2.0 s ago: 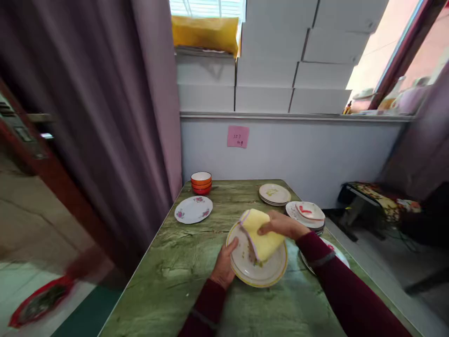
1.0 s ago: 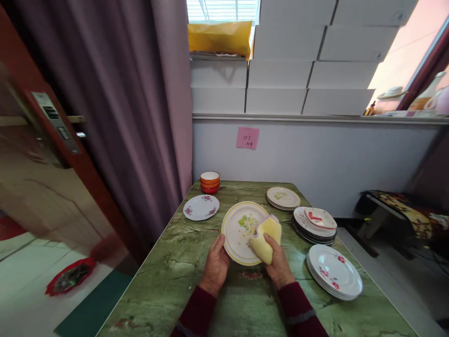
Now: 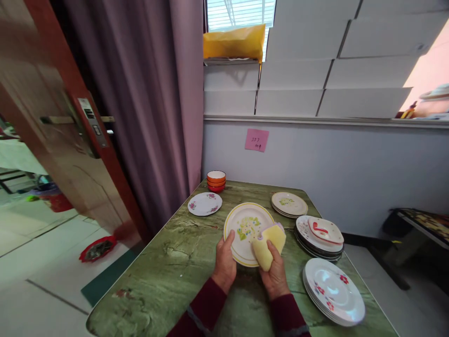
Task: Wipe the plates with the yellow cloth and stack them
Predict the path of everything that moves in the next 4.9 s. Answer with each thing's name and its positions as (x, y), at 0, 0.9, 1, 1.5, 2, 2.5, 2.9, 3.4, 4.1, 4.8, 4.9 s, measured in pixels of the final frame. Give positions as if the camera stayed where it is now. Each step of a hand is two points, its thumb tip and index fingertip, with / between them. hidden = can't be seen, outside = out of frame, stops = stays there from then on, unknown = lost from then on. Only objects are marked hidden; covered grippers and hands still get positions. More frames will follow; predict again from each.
yellow cloth with purple trim: (268, 246) (243, 230) (240, 230) (229, 252) (248, 229) (241, 231) (281, 215) (275, 216) (264, 218) (269, 219) (268, 223)
yellow-rimmed plate with green flowers: (250, 234) (234, 232) (237, 232) (226, 212) (234, 227) (251, 233) (235, 228) (240, 235) (239, 217) (247, 215) (247, 225)
left hand: (235, 231)/(237, 227) (217, 225)/(230, 218) (221, 223)/(234, 216) (208, 207)/(229, 203) (211, 218)/(229, 209) (227, 218)/(246, 214) (223, 220)/(228, 214) (232, 222)/(237, 218) (224, 204)/(230, 197) (234, 215)/(234, 207) (232, 213)/(236, 208)
right hand: (267, 241)/(266, 234) (244, 232)/(263, 206) (240, 226)/(258, 203) (237, 246)/(225, 227) (259, 228)/(252, 212) (251, 229)/(247, 214) (284, 214)/(284, 208) unknown

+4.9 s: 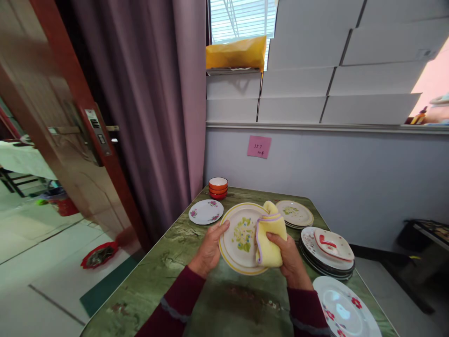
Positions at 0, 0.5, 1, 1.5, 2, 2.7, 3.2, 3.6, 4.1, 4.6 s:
yellow cloth with purple trim: (270, 236) (269, 230) (260, 232) (265, 234) (253, 234) (263, 225) (227, 232) (225, 240) (247, 230) (243, 236)
yellow-rimmed plate with green flowers: (247, 238) (243, 233) (239, 221) (241, 238) (242, 241) (238, 241) (227, 238) (233, 239) (226, 233) (227, 236)
left hand: (232, 225)/(236, 219) (228, 217)/(232, 212) (224, 224)/(225, 216) (225, 228)/(239, 219) (229, 231)/(239, 224) (224, 231)/(232, 223) (213, 229)/(223, 219) (214, 230)/(226, 222) (207, 226)/(221, 215) (207, 230)/(221, 219)
right hand: (266, 234)/(265, 229) (265, 228)/(263, 223) (258, 227)/(259, 221) (261, 230)/(260, 227) (258, 229)/(273, 216) (266, 229)/(274, 221) (234, 249)/(234, 233) (227, 255)/(224, 232) (249, 243)/(248, 227) (247, 244)/(250, 223)

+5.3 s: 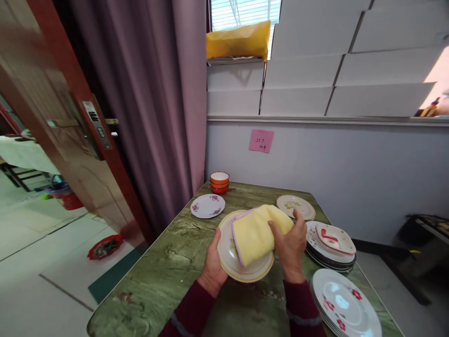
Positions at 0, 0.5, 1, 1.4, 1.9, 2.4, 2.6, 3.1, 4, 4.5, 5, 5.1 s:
yellow cloth with purple trim: (258, 233) (251, 234) (260, 229) (246, 231) (274, 226) (245, 230) (228, 238) (219, 255) (239, 266) (261, 262) (259, 260) (266, 254)
yellow-rimmed plate with green flowers: (245, 246) (237, 245) (235, 239) (224, 217) (251, 217) (234, 225) (229, 224) (240, 244) (214, 236) (217, 245) (237, 245) (241, 240)
left hand: (223, 230)/(240, 222) (224, 226)/(239, 221) (215, 218)/(234, 212) (197, 221)/(211, 207) (218, 220)/(216, 218) (211, 214)/(227, 212) (208, 216)/(223, 211) (215, 230)/(225, 220) (206, 234)/(209, 223) (210, 268)/(230, 272) (216, 261)/(234, 252) (217, 252)/(223, 219)
right hand: (273, 220)/(292, 210) (245, 231)/(264, 211) (254, 229)/(251, 224) (240, 228)/(238, 221) (264, 222)/(269, 220) (251, 241)/(245, 231) (244, 252)/(230, 243) (221, 263)/(234, 228) (239, 270)/(244, 255) (263, 247)/(250, 233) (249, 248)/(251, 239) (254, 245)/(258, 238)

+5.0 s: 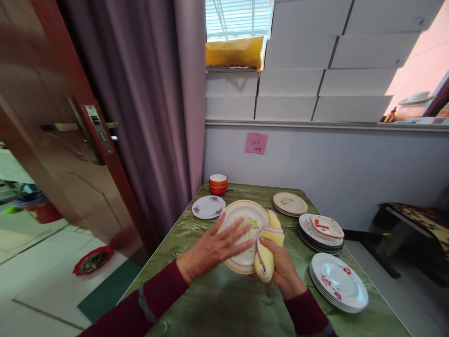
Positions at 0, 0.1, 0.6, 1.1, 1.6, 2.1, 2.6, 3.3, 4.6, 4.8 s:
yellow cloth with purple trim: (268, 247) (274, 241) (280, 223) (273, 236) (274, 226) (275, 225) (248, 214) (256, 229) (266, 230) (261, 239)
yellow-rimmed plate with green flowers: (247, 236) (250, 231) (251, 231) (253, 218) (250, 239) (241, 229) (246, 246) (238, 232) (241, 235) (238, 232)
left hand: (232, 251)/(248, 240) (231, 244)/(234, 214) (243, 216)/(243, 211) (240, 222)/(241, 217) (234, 219)/(247, 219) (218, 218)/(234, 211) (223, 222)/(241, 216) (213, 220)/(231, 210) (224, 216)/(233, 213) (222, 225)/(230, 220)
right hand: (259, 237)/(259, 230) (263, 234)/(264, 229) (271, 222)/(267, 211) (269, 225)/(272, 220) (266, 220)/(263, 213) (279, 219)/(292, 206) (251, 229)/(243, 214) (259, 236)/(249, 221) (258, 227)/(255, 222) (255, 231)/(256, 229)

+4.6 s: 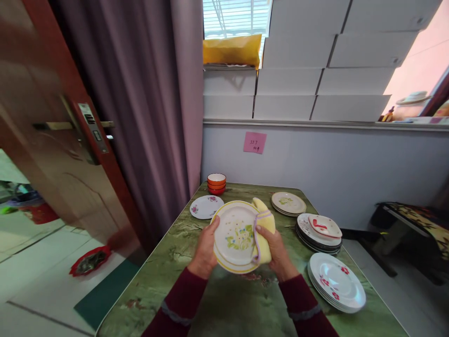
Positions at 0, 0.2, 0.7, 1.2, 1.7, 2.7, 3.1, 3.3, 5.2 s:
yellow cloth with purple trim: (264, 231) (260, 240) (264, 236) (250, 248) (252, 245) (252, 247) (251, 247) (249, 247) hidden
yellow-rimmed plate with green flowers: (239, 237) (237, 233) (244, 230) (208, 208) stops
yellow-rimmed plate with green flowers: (289, 202) (289, 202) (289, 202) (289, 202) (289, 202) (289, 202) (289, 202) (289, 202) (290, 190)
left hand: (221, 217)/(231, 214) (220, 226)/(228, 221) (233, 231)/(234, 237) (202, 211)/(203, 212) (201, 209)/(202, 211) (203, 210)/(204, 212) (205, 213)/(205, 217) (205, 214)/(206, 218) (281, 182)/(280, 184)
right hand: (256, 228)/(254, 223) (253, 232)/(254, 229) (258, 227)/(259, 227) (251, 248)/(253, 250) (255, 246)/(252, 250) (255, 246)/(252, 250) (255, 247)/(252, 248) (252, 247)/(249, 246) unknown

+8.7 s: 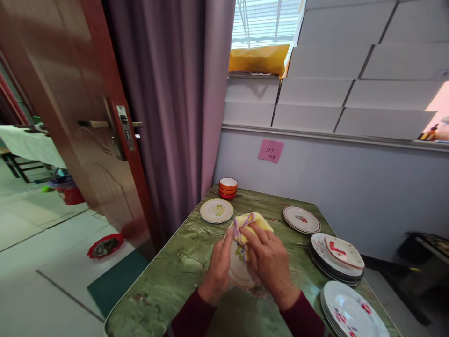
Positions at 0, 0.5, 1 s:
yellow cloth with purple trim: (251, 227) (262, 235) (275, 244)
yellow-rimmed plate with green flowers: (236, 235) (240, 248) (242, 245)

